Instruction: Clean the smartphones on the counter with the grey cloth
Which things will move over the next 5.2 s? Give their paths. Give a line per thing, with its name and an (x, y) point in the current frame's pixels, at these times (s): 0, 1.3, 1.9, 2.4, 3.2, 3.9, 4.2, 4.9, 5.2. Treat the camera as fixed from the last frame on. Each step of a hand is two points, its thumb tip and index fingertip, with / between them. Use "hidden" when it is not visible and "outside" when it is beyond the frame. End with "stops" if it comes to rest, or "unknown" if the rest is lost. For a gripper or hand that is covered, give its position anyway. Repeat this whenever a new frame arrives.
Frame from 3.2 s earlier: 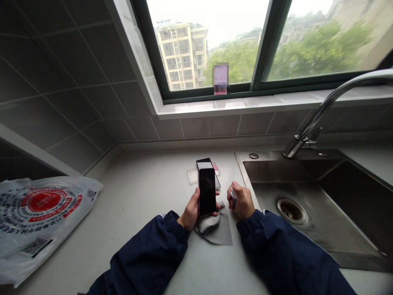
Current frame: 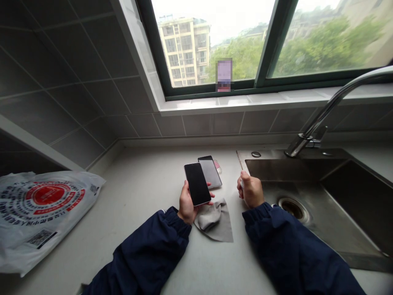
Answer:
black-screen smartphone with light rim: (198, 184) (198, 183) (198, 184) (198, 184) (203, 188) (205, 199) (205, 201) (201, 192) (198, 185)
small white spray bottle: (242, 184) (235, 179) stops
grey cleaning cloth: (215, 220) (215, 220) (214, 222) (227, 201) (207, 193) (208, 181) (206, 182) (202, 184) (201, 191)
left hand: (188, 179)/(208, 181) (188, 179)/(210, 183) (188, 179)/(210, 183) (189, 178)/(209, 181) (195, 184)/(211, 186) (194, 186)/(210, 180) (197, 186)/(212, 178) (183, 185)/(207, 179) (177, 181)/(204, 175)
right hand: (242, 171)/(240, 190) (219, 203)/(218, 201) (220, 200)/(221, 203) (233, 181)/(235, 192) (206, 220)/(200, 209) (199, 216)/(199, 187) unknown

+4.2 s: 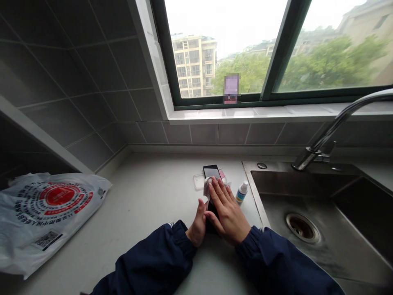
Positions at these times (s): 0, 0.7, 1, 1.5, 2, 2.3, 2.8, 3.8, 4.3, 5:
black-screen smartphone with light rim: (211, 211) (207, 202) (203, 195) (203, 194) (210, 207) (214, 214) (214, 211) (202, 197) (204, 197) (213, 213)
grey cleaning cloth: (212, 192) (208, 194) (206, 201) (210, 201) (213, 197) (217, 193) (218, 196) (209, 204) (207, 208) (217, 201)
left hand: (203, 195)/(218, 189) (189, 193)/(212, 189) (183, 189)/(210, 185) (185, 187)/(210, 183) (193, 192)/(218, 188) (200, 198)/(219, 192) (200, 200)/(219, 193) (185, 187)/(208, 185) (186, 187)/(208, 185) (202, 194)/(222, 188)

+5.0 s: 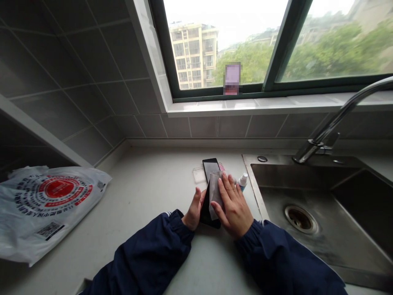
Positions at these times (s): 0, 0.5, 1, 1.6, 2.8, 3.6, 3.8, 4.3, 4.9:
black-screen smartphone with light rim: (211, 205) (208, 196) (205, 193) (206, 193) (211, 209) (209, 196) (206, 193) (202, 190) (210, 195)
grey cleaning cloth: (216, 193) (210, 195) (203, 204) (203, 205) hidden (208, 199) (206, 202) (202, 205) (207, 201)
left hand: (200, 186)/(221, 180) (192, 182)/(214, 179) (185, 179)/(204, 177) (185, 180)/(205, 176) (199, 192)/(220, 184) (188, 182)/(208, 176) (184, 181)/(203, 175) (180, 178)/(201, 174) (187, 183)/(206, 176)
right hand: (213, 201)/(221, 178) (205, 216)/(204, 191) (201, 242)/(193, 213) (202, 241)/(194, 213) unknown

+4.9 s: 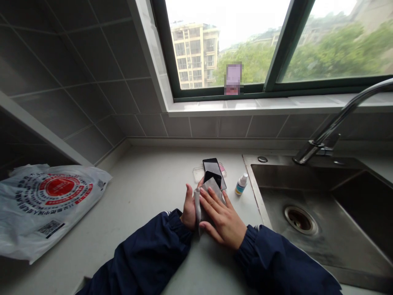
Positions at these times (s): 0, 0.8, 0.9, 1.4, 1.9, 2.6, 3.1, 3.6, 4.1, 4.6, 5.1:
black-screen smartphone with light rim: (210, 194) (212, 207) (212, 204) (203, 191) (197, 190) (195, 189) (196, 187) (203, 191) (211, 204) (211, 209) (213, 210)
grey cleaning cloth: (207, 201) (211, 196) (212, 195) (202, 204) (201, 206) (200, 205) (200, 205) (205, 203) (213, 198) (215, 195) (216, 194)
left hand: (188, 182)/(207, 175) (199, 194)/(218, 185) (195, 190)/(216, 184) (181, 180)/(199, 175) (177, 178)/(199, 173) (176, 177)/(199, 174) (179, 178)/(199, 173) (186, 181)/(206, 177) (202, 190)/(219, 182) (206, 197)/(222, 185) (210, 200)/(223, 186)
right hand: (202, 222)/(199, 196) (209, 208)/(215, 182) (206, 213)/(209, 187) (196, 234)/(190, 206) (197, 231)/(190, 207) (201, 224)/(194, 203) (200, 224)/(196, 202) (199, 222)/(202, 194) (208, 209)/(217, 185) (213, 205)/(223, 182) (214, 205)/(223, 182)

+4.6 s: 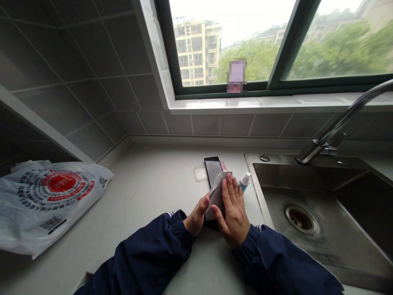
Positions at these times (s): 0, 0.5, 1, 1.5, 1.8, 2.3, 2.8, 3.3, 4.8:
black-screen smartphone with light rim: (214, 207) (215, 209) (215, 203) (211, 195) (207, 189) (205, 189) (214, 201) (213, 208) (212, 202)
grey cleaning cloth: (217, 194) (218, 193) (215, 195) (210, 196) (206, 198) (205, 201) (213, 196) (215, 193) (218, 191)
left hand: (209, 195)/(225, 184) (213, 199)/(226, 185) (203, 192)/(217, 185) (193, 183)/(217, 186) (187, 179)/(208, 173) (185, 177)/(206, 174) (198, 187)/(220, 180) (203, 194)/(224, 180) (200, 193)/(222, 181)
right hand: (215, 204)/(226, 181) (216, 203)/(225, 180) (206, 215)/(207, 189) (202, 221)/(198, 197) (199, 229)/(197, 200) (200, 227)/(195, 201) (205, 215)/(208, 189) (212, 206)/(220, 181) (211, 206)/(224, 181)

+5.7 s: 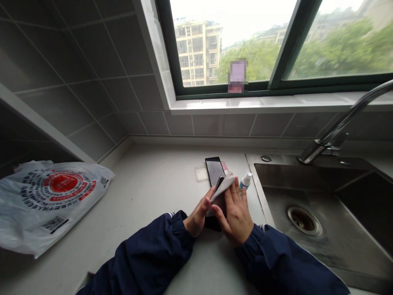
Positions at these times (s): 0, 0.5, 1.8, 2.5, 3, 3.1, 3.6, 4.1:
black-screen smartphone with light rim: (215, 206) (217, 214) (214, 206) (211, 195) (214, 207) (214, 207) (213, 207) (204, 189)
grey cleaning cloth: (221, 192) (219, 193) (219, 192) (213, 194) (223, 194) (224, 194) (215, 189) (207, 198)
left hand: (208, 197)/(226, 183) (216, 201)/(228, 183) (201, 195)/(221, 182) (195, 181)/(214, 175) (206, 191)/(224, 182) (209, 193)/(225, 184) (207, 189)/(221, 182) (184, 176)/(206, 173)
right hand: (214, 204)/(228, 181) (216, 205)/(220, 183) (223, 199)/(230, 176) (217, 205)/(221, 183) (223, 198)/(228, 176) (224, 198)/(228, 176) (214, 208)/(214, 185) (206, 226)/(197, 209)

